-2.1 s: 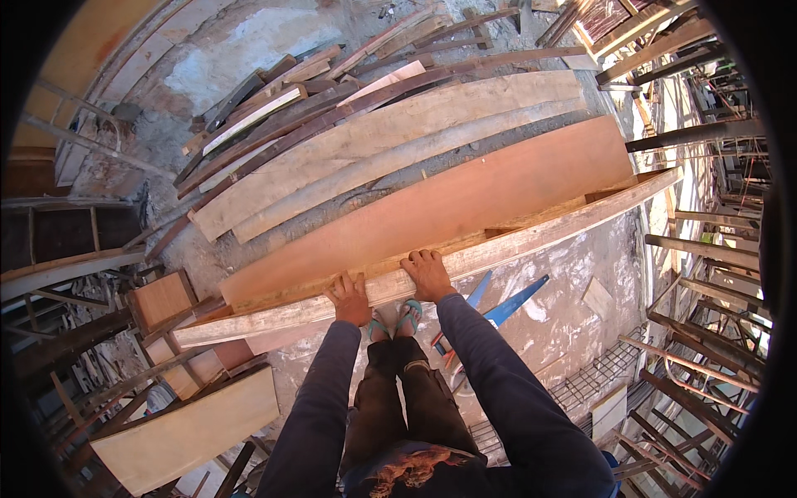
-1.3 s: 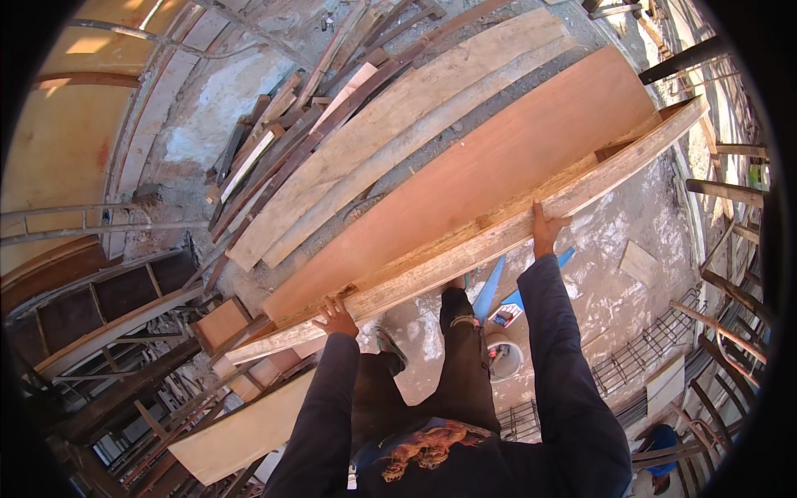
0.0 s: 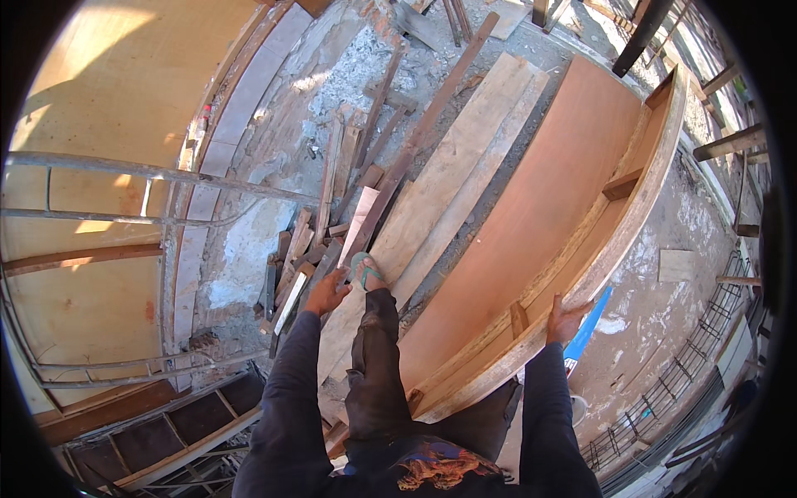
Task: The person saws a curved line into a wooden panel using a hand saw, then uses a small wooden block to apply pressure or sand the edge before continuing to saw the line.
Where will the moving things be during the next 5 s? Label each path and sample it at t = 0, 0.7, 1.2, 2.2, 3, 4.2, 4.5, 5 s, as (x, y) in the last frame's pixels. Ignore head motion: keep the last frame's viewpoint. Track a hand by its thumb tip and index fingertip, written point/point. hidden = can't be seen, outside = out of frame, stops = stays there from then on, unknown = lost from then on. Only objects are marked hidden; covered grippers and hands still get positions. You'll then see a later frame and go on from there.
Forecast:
long framed plywood panel: (579, 268) (578, 276) (582, 273) (539, 321) (451, 383) (409, 429) (410, 433) (419, 424)
small wooden block: (371, 177) (371, 177) (376, 174) (295, 486) (361, 416) (391, 425) (390, 422) (435, 450)
left hand: (350, 289)/(342, 272) (372, 188)/(368, 181) (378, 181)/(372, 165) (296, 488)/(290, 489) (378, 417)/(361, 421) (411, 414)/(390, 411) (416, 428)/(384, 420) (405, 425)/(386, 421)
right hand: (559, 293)/(597, 300) (584, 311)/(612, 321) (585, 317)/(612, 325) (537, 289)/(570, 271) (541, 261)/(573, 243) (407, 411)/(387, 406) (401, 412)/(390, 403) (428, 446)/(449, 439)

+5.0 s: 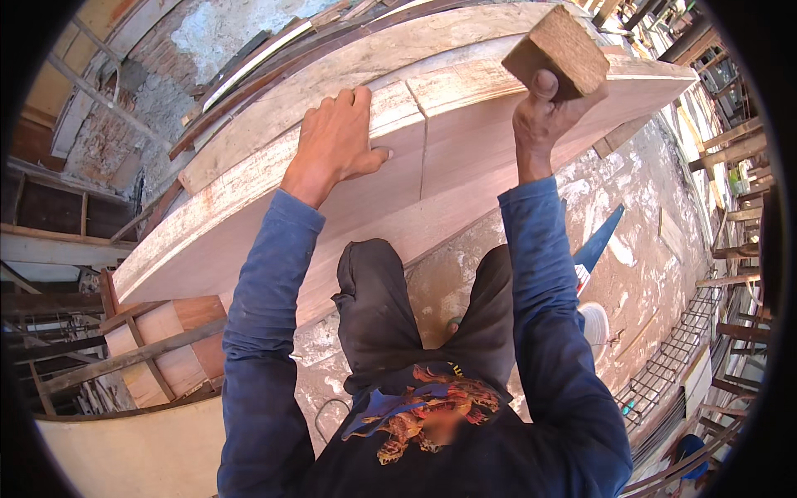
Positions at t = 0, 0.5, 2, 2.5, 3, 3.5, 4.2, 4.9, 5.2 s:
long framed plywood panel: (426, 149) (429, 150) (456, 133) (444, 116) (447, 104) (434, 107) (410, 111) (423, 123) (430, 121)
small wooden block: (557, 56) (457, 213) hidden hidden hidden hidden (429, 187) (450, 189) (450, 189)
left hand: (385, 153)/(358, 107) (358, 163)/(349, 112) (366, 147)/(365, 82) (295, 164)/(284, 91) (285, 138)/(273, 74) (319, 120)/(307, 45) (286, 140)/(307, 41) (302, 128)/(305, 45) (304, 103)/(285, 47)
right hand: (521, 71)/(577, 62) (446, 226)/(469, 214) (545, 57)/(557, 45) (525, 36)/(532, 32) (517, 13)/(525, 20) (520, 30)/(530, 30) (414, 190)/(432, 175) (468, 219)/(500, 211) (527, 291)/(548, 277)

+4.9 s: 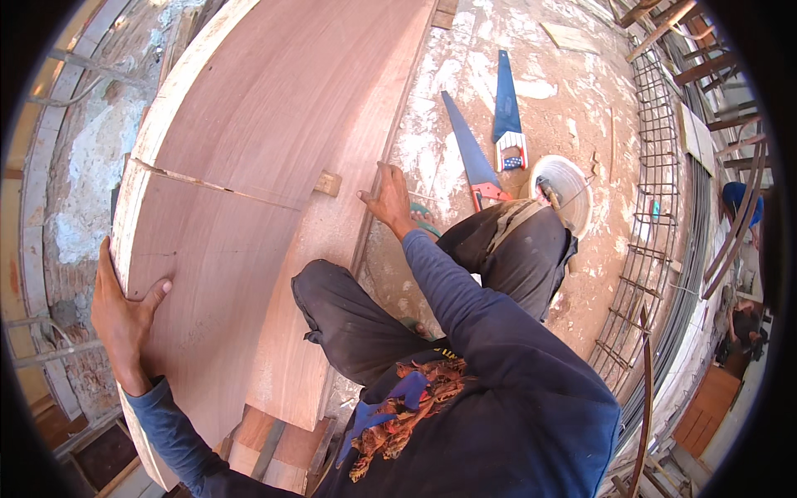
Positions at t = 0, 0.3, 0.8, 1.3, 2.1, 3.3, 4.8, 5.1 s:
long framed plywood panel: (230, 181) (242, 167) (240, 176) (236, 176) (238, 172) (255, 181) (247, 184) (246, 180)
hand saw with orange handle: (474, 159) (474, 159) (473, 167) (473, 173) (359, 94) (321, 213) (369, 237) (314, 210)
left hand: (159, 283)/(105, 233) (145, 265)/(103, 241) (147, 265)/(102, 245) (161, 256)/(111, 235) (174, 258)/(117, 235) (178, 175)/(132, 147) (190, 115)/(147, 129) (192, 117)/(147, 128)
right hand: (362, 193)/(383, 161) (432, 238)/(442, 207) (484, 234)/(486, 213) (482, 219)/(484, 204) (470, 204)/(464, 208) (364, 246)/(347, 220) (424, 270)/(403, 246) (362, 244)/(352, 227)

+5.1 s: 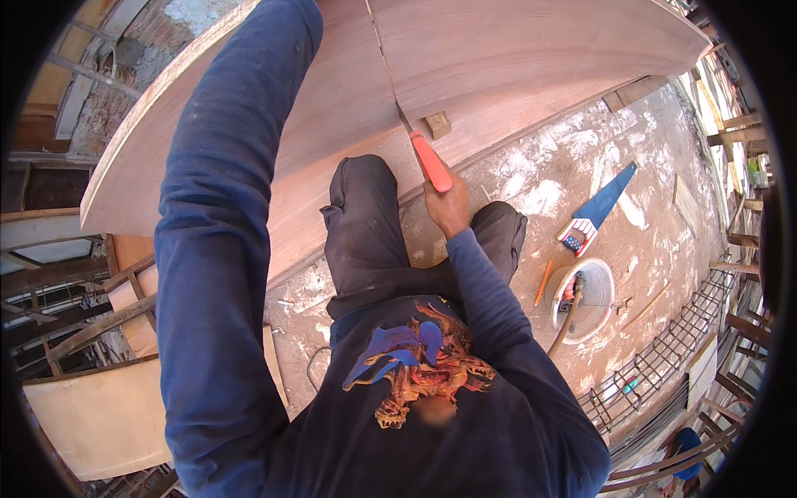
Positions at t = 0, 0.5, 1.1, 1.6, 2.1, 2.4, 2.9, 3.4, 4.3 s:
hand saw with orange handle: (412, 133) (407, 121) (432, 181) (426, 167) (422, 158) (402, 114) (405, 120) (406, 126) (437, 196)
right hand: (431, 186)/(434, 168) (426, 179)/(428, 156) (453, 236)/(456, 213) (446, 222)/(448, 197) (442, 212)/(443, 191) (423, 164)/(425, 148) (427, 171)/(429, 158) (428, 176)/(428, 158) (459, 249)/(460, 226)

